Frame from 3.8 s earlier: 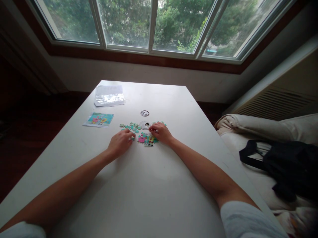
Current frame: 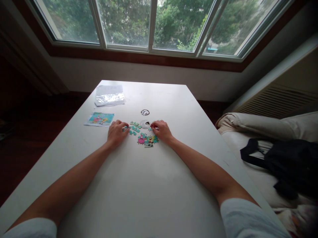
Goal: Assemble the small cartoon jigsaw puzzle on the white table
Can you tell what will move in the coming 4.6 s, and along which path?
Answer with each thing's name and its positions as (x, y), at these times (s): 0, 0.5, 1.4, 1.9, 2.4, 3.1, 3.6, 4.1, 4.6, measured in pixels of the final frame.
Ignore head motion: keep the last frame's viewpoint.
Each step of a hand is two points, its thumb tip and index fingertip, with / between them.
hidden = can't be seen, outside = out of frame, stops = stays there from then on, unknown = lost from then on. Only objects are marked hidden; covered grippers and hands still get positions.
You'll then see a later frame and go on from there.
small turquoise jigsaw piece: hidden hidden hidden hidden (128, 129) (129, 129) (141, 133) (141, 132) hidden
left hand: (128, 128)/(129, 126) (129, 129)/(130, 127) (129, 131)/(129, 131) (129, 129)/(130, 128) (128, 131)/(129, 130) (130, 130)/(129, 130) (139, 135)/(138, 136) (137, 134)/(137, 134) (142, 146)/(148, 143)
right hand: (152, 128)/(151, 128) (153, 128)/(151, 128) (152, 128)/(151, 128) (153, 128)/(151, 128) (153, 128)/(151, 128) (152, 128)/(151, 128) (143, 133)/(144, 132) (144, 134)/(141, 131) (147, 130)/(149, 128)

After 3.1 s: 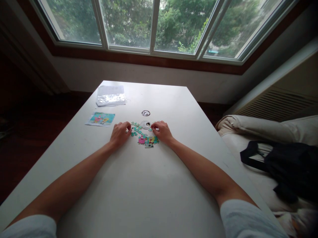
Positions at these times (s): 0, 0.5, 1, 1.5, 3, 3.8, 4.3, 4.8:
small turquoise jigsaw piece: (130, 129) (142, 134) (142, 132) hidden hidden hidden hidden hidden
left hand: (131, 130)/(130, 130) (140, 136)/(139, 136) (138, 134)/(138, 135) (143, 146)/(149, 143) stops
right hand: (153, 129)/(151, 129) (144, 133)/(145, 133) (145, 134)/(142, 131) (148, 130)/(149, 129) (149, 134)/(147, 134) (148, 134)/(148, 134) (152, 128)/(151, 129) (152, 130)/(150, 128)

